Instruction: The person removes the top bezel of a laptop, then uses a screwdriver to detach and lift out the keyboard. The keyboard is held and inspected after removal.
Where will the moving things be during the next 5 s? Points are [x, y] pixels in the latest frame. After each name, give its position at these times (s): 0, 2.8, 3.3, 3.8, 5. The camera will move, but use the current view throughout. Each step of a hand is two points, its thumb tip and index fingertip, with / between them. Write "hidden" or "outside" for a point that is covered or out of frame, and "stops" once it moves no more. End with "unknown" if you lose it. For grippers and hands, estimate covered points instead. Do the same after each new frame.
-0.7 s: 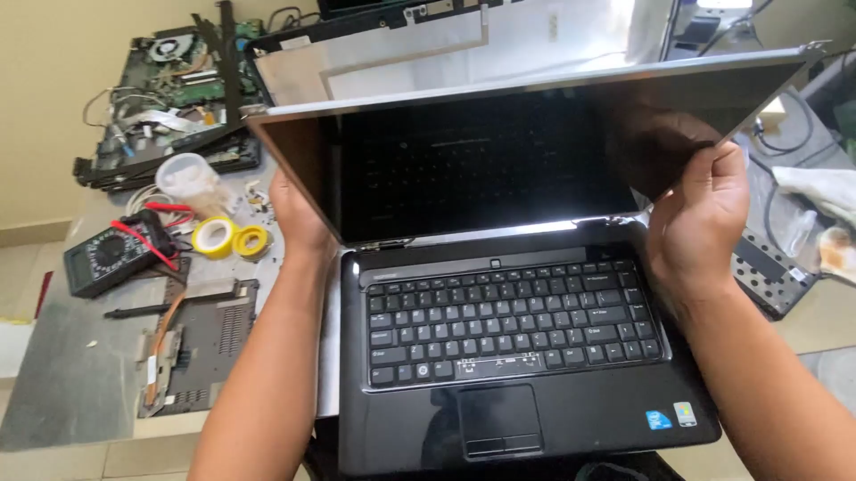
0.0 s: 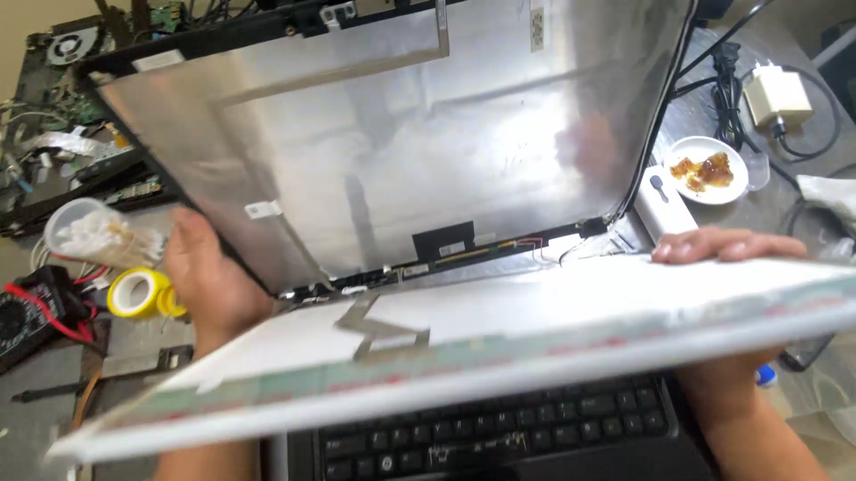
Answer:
black laptop: [488, 421] [436, 288] [421, 261] [500, 391] [471, 403]
laptop LCD panel: [468, 341] [514, 398] [511, 359] [508, 316] [455, 193]
left hand: [180, 217]/[213, 191] [166, 223]/[184, 188] [173, 256]/[215, 236] [198, 243]/[237, 264] [189, 256]/[225, 255]
right hand: [765, 285]/[734, 259] [655, 246]/[648, 248] unknown

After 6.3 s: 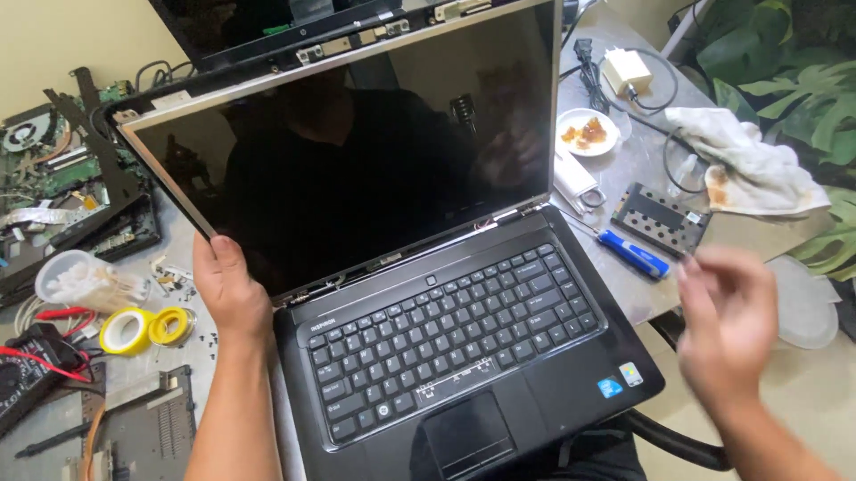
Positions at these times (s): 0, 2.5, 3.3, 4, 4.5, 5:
black laptop: [441, 314] [494, 335] [469, 379] [451, 373] [454, 370] [454, 377]
laptop LCD panel: [374, 154] [314, 396] [298, 264] [323, 245] [318, 245] [309, 253]
black plastic bezel strip: [431, 277] [451, 345] [426, 349] stops
left hand: [217, 237]/[232, 219] outside [170, 426]/[200, 446] [170, 362]/[195, 329] [171, 363]/[196, 342] [165, 385]/[193, 397]
right hand: [688, 272]/[706, 260] [562, 138]/[548, 132] [651, 362]/[649, 335] [608, 410]/[604, 361] [697, 302]/[710, 294] [478, 171]/[470, 159]

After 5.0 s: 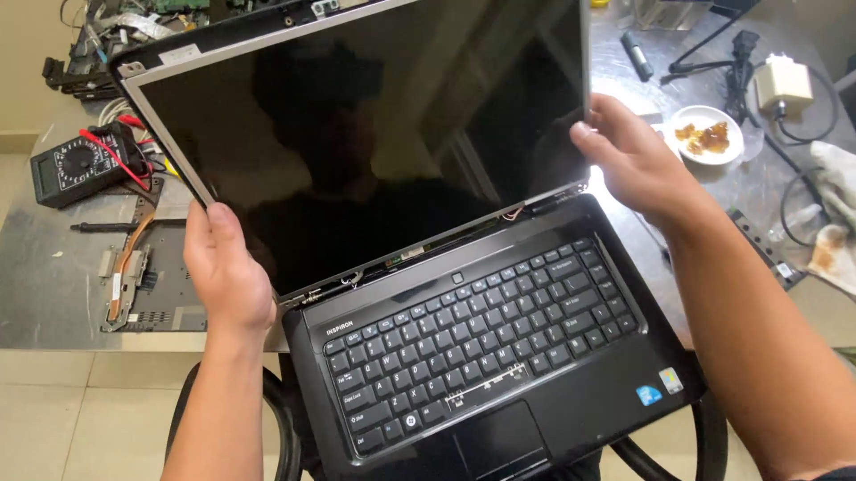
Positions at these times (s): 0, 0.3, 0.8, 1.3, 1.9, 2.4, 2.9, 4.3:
laptop LCD panel: [381, 140] [378, 137] [399, 133] [418, 132] [426, 133] [425, 129] [427, 133] [404, 138]
black plastic bezel strip: [456, 274] [444, 264] [452, 259] [446, 264] [441, 263] [452, 263] stops
left hand: [215, 206]/[234, 230] [194, 224]/[201, 173] [193, 220]/[212, 180] [199, 206]/[222, 168] [191, 220]/[223, 209] [210, 261]/[230, 253] [215, 272]/[233, 265] [264, 260]/[272, 242]
right hand: [583, 125]/[579, 111] [588, 115]/[569, 108] [583, 135]/[621, 62] [616, 105]/[620, 93] [625, 106]/[627, 84] [618, 102]/[622, 86] [625, 107]/[632, 86] [612, 102]/[622, 79]

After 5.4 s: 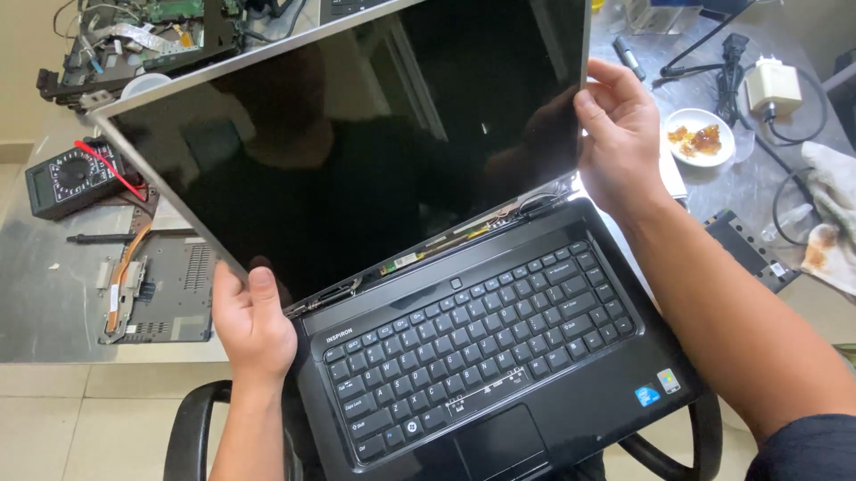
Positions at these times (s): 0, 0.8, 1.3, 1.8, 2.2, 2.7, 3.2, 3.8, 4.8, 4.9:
black laptop: [468, 323] [471, 319] [475, 318] [479, 318] [475, 318] [455, 316] [452, 319] [447, 326] [458, 313] [460, 316]
laptop LCD panel: [381, 144] [412, 137] [418, 146] [421, 159] [414, 163] [398, 164] [395, 172] stops
black plastic bezel strip: [455, 279] [434, 280] [441, 277] [447, 276] [442, 275] [437, 275] [437, 275] [409, 287] [620, 139] [622, 153]
left hand: [258, 271]/[262, 249] [249, 239]/[239, 211] [258, 238]/[256, 213] [276, 242]/[265, 240] [279, 247]/[257, 221] [255, 267]/[242, 236] [292, 390]/[272, 362] [392, 327]/[365, 281] [304, 321]/[302, 293] [304, 320]/[305, 290]
right hand: [579, 95]/[577, 65] [545, 114]/[540, 81] [544, 133]/[537, 96] [537, 139]/[528, 105] [529, 140]/[518, 105] [543, 138]/[532, 101] unknown

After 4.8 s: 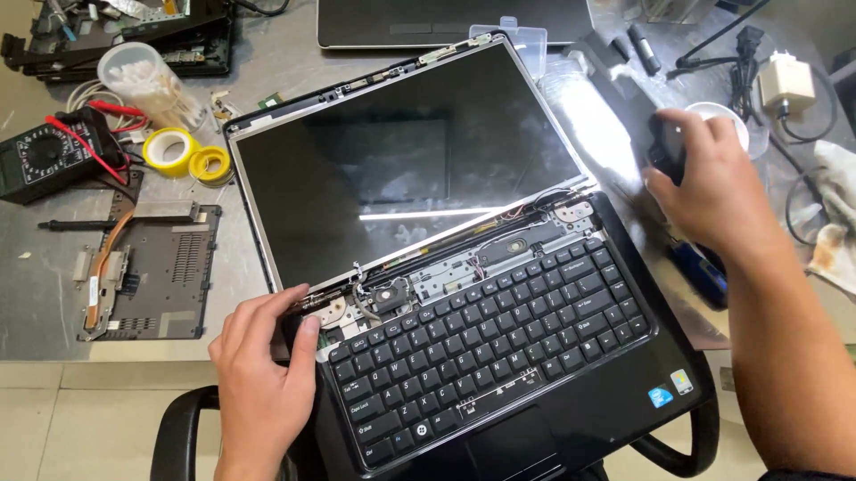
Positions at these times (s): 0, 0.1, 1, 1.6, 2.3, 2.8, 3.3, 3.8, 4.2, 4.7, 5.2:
black laptop: [475, 314] [478, 317] [484, 316] [487, 329] [479, 330] stops
black plastic bezel strip: [649, 134] [649, 148] [600, 175] stops
white antenna wire: [515, 234] [515, 234] [507, 233] [504, 241] [473, 256] [471, 262] [478, 265] [486, 252] [492, 234] [538, 166] [451, 130]
left hand: [313, 322]/[308, 293] [312, 321]/[312, 289] [314, 313]/[335, 290] [313, 315]/[324, 286] [338, 413]/[336, 373] [341, 416]/[346, 372] [365, 442]/[351, 385] [361, 457]/[292, 373] [364, 453]/[289, 377] stops
right hand: [648, 174]/[663, 113] [646, 177]/[652, 126] [553, 208]/[555, 213] [528, 269]/[519, 237] [466, 246]/[472, 242] [469, 258]/[471, 254] [482, 257]/[488, 253] [490, 231]/[500, 233] [508, 198]/[513, 194] [591, 89]/[595, 91] [527, 258]/[470, 253]

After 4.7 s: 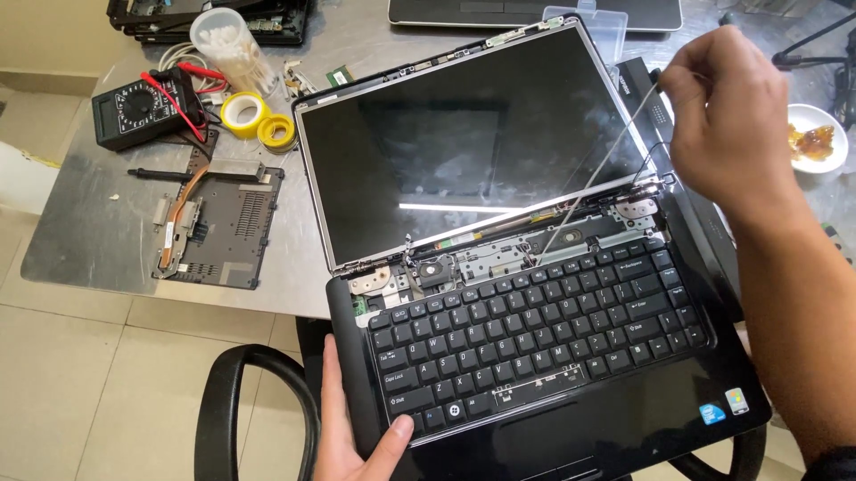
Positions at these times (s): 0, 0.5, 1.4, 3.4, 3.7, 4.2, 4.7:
black laptop: [524, 314] [523, 311] [527, 315] [512, 328] stops
blue-handled screwdriver: hidden hidden hidden [767, 230] [561, 251] [530, 242] [492, 271]
white antenna wire: [609, 154] [538, 98] stops
thin black antenna wire: [645, 167] [645, 167] [548, 236] [481, 161] [481, 161] [481, 161] hidden
left hand: [407, 417]/[334, 337] [406, 413]/[336, 337] [414, 417]/[339, 338] [463, 317]/[439, 289] [461, 321]/[440, 295] [461, 319]/[435, 295] [466, 319]/[443, 289]
right hand: [680, 74]/[685, 76] [586, 247]/[529, 233] [553, 219]/[578, 220] [809, 226]/[775, 205] [549, 281]/[602, 194] [515, 274]/[538, 195] [480, 267]/[465, 226]

